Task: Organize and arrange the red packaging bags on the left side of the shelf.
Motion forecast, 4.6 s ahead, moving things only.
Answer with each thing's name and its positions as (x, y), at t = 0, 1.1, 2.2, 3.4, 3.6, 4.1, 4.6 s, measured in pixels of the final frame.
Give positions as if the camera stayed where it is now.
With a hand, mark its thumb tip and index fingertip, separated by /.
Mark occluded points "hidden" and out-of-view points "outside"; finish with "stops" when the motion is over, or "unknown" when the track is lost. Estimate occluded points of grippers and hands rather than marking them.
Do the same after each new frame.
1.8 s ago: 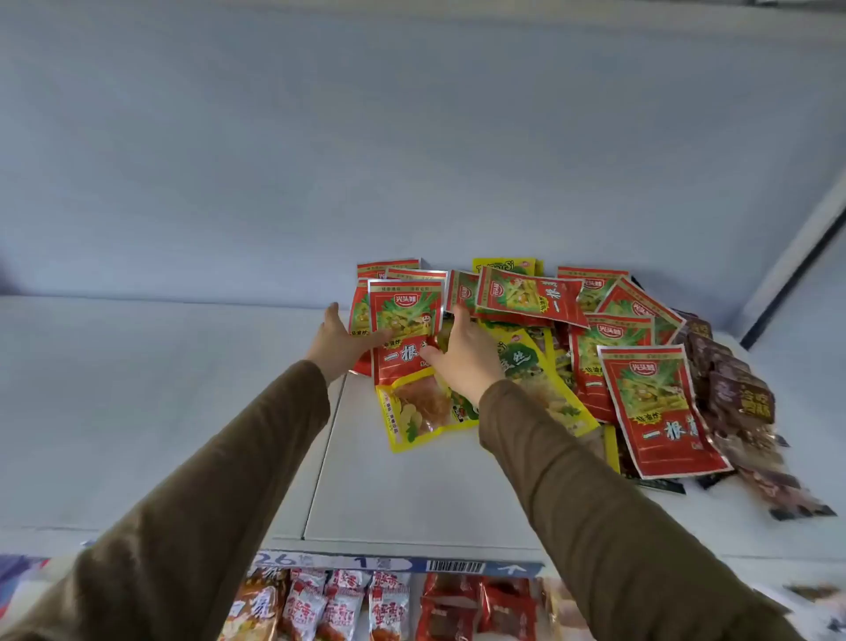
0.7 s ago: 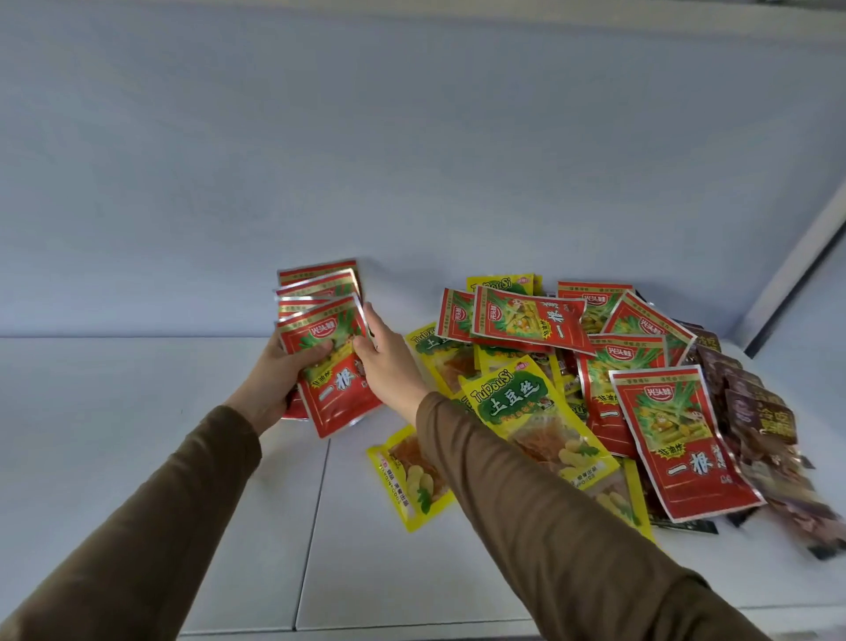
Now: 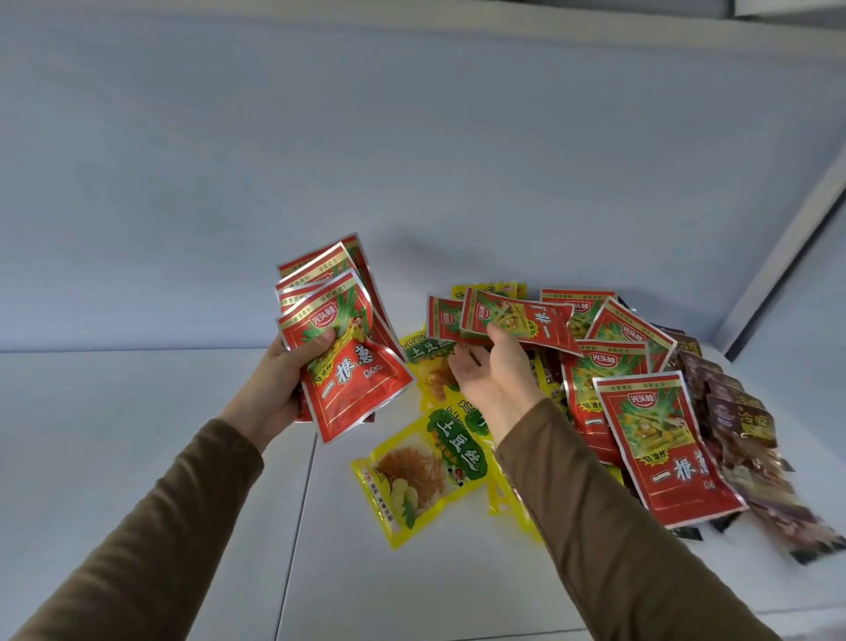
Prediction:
bunch of red snack bags: (338, 338) (329, 355) (357, 365) outside outside outside outside
left hand: (332, 333)/(335, 327) (328, 345)/(324, 338) (361, 354)/(357, 349) (22, 412)/(61, 400) outside outside outside
right hand: (479, 323)/(470, 330) (479, 312)/(479, 312) (373, 386)/(384, 347) (35, 388)/(85, 381) outside/(3, 409) outside outside

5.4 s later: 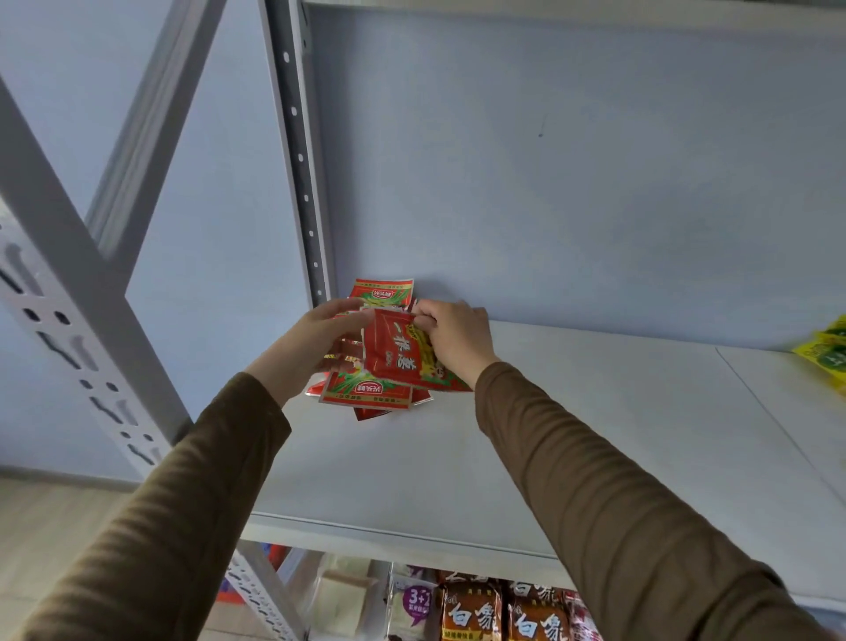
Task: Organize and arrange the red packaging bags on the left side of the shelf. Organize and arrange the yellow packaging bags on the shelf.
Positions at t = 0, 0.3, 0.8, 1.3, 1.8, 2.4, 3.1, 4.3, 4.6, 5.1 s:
bunch of red snack bags: (381, 350) (382, 344) (380, 359) (361, 358) (305, 331) stops
bunch of yellow snack bags: outside outside outside outside outside outside outside (832, 405) (828, 402) (830, 362)
left hand: (375, 316)/(370, 311) (376, 338)/(369, 332) (370, 371)/(336, 335) (362, 355)/(312, 315) (436, 346)/(425, 303) outside/(826, 424) outside outside outside outside
right hand: (417, 310)/(417, 326) (412, 306)/(439, 271) (385, 361)/(420, 331) (379, 361)/(406, 333) (467, 371)/(485, 333) outside outside outside outside outside

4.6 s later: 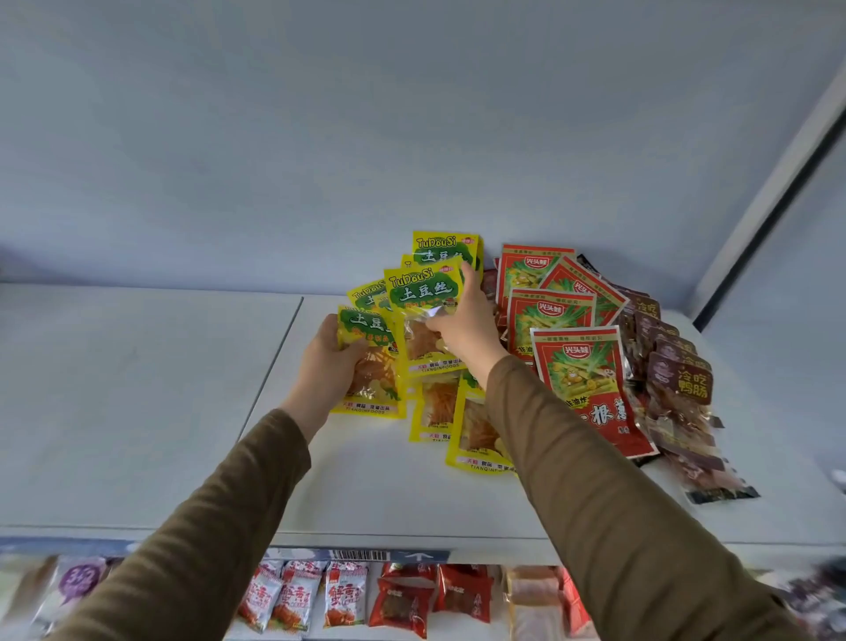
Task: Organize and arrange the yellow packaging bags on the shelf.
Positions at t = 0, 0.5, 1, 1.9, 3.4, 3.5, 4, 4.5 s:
bunch of yellow snack bags: (402, 336) (371, 296) (364, 320) (335, 356) (330, 324) (320, 327) (139, 335) outside
left hand: (362, 340)/(362, 329) (304, 318)/(302, 291) (321, 312)/(342, 305) (340, 359)/(345, 344) (281, 291)/(331, 300) (259, 279)/(329, 293) (143, 357)/(162, 334) outside
right hand: (430, 319)/(465, 260) (418, 294)/(439, 245) (389, 313)/(413, 262) (430, 304)/(486, 261) (347, 322)/(358, 306) (336, 326)/(346, 309) (168, 323)/(230, 290) outside

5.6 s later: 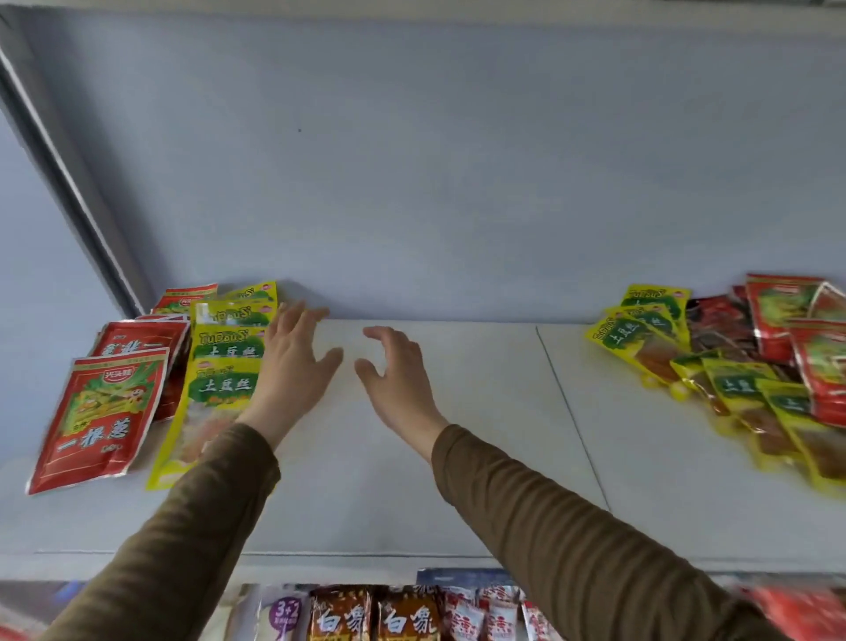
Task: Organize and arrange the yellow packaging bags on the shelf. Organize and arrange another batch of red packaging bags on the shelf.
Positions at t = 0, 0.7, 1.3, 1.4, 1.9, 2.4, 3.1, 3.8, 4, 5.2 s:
bunch of red snack bags: (809, 341) (809, 341) (816, 410) (816, 422) (768, 390) (736, 360) (713, 347) (668, 345) (665, 345) (684, 354)
left hand: (336, 353)/(323, 314) (748, 450)/(732, 397) outside outside outside outside outside outside outside outside
right hand: (362, 360)/(367, 331) (767, 452)/(757, 425) outside outside outside outside outside outside outside outside

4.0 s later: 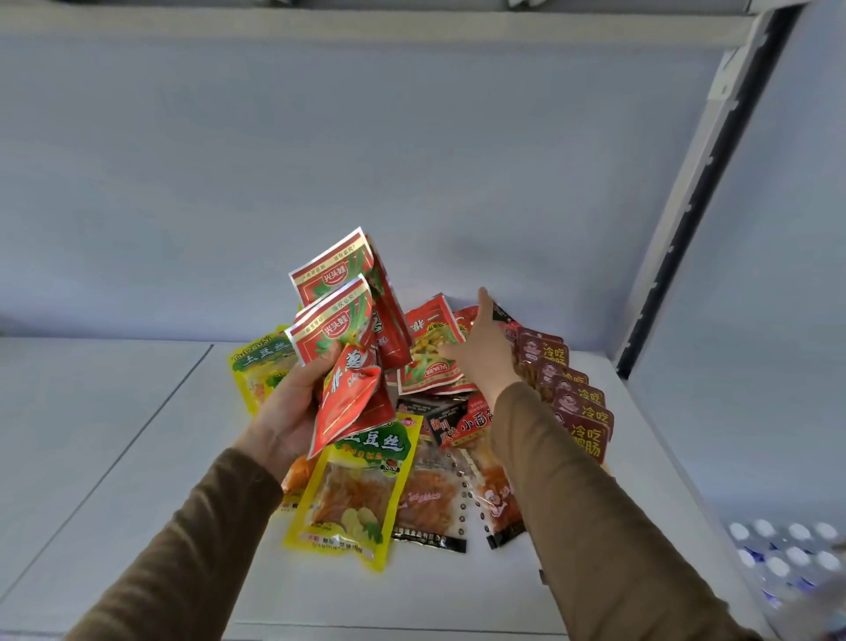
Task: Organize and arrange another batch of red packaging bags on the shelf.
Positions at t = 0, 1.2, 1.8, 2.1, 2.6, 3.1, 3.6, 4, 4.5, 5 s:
bunch of red snack bags: (349, 340) (355, 347) (255, 368) (135, 401) (67, 406) (61, 380) (98, 375) (108, 382) (104, 379) (83, 380)
left hand: (340, 348)/(361, 351) (355, 342)/(348, 331) (185, 384)/(183, 365) outside outside outside outside outside outside outside
right hand: (442, 349)/(488, 289) (383, 338)/(398, 302) (211, 361)/(236, 317) outside/(29, 394) outside outside outside outside outside outside

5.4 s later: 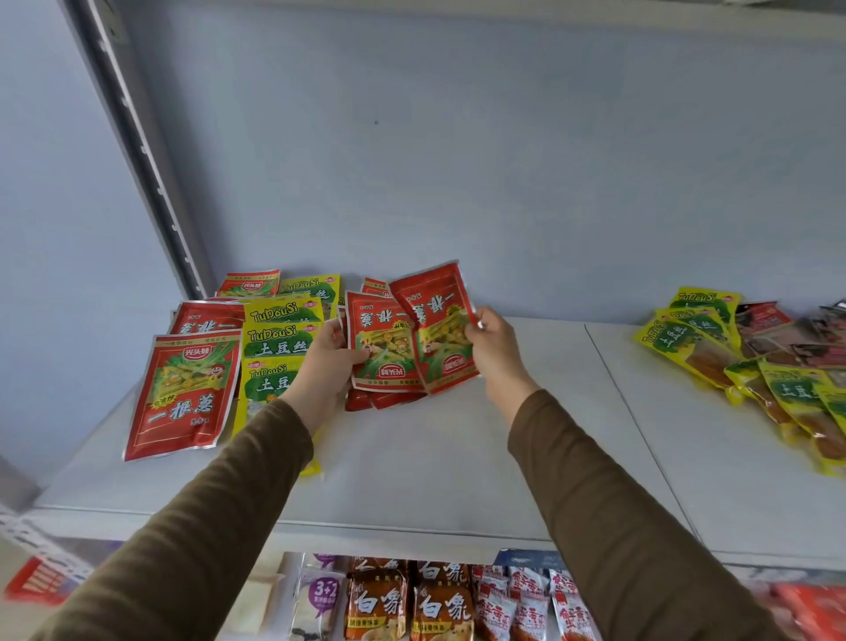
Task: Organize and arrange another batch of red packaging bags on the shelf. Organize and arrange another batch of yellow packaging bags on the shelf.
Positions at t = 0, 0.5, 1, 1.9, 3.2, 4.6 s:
bunch of red snack bags: (394, 341) (391, 362) (388, 369) (373, 379) (368, 362) (373, 314)
left hand: (371, 349)/(358, 327) (340, 304)/(379, 325) (391, 394)/(365, 348) (326, 328)/(342, 323) (410, 437)/(378, 366) (795, 478)/(754, 401)
right hand: (468, 320)/(457, 323) (372, 361)/(354, 352) (420, 352)/(466, 327) (413, 380)/(422, 385) (398, 357)/(402, 343) (820, 458)/(807, 421)

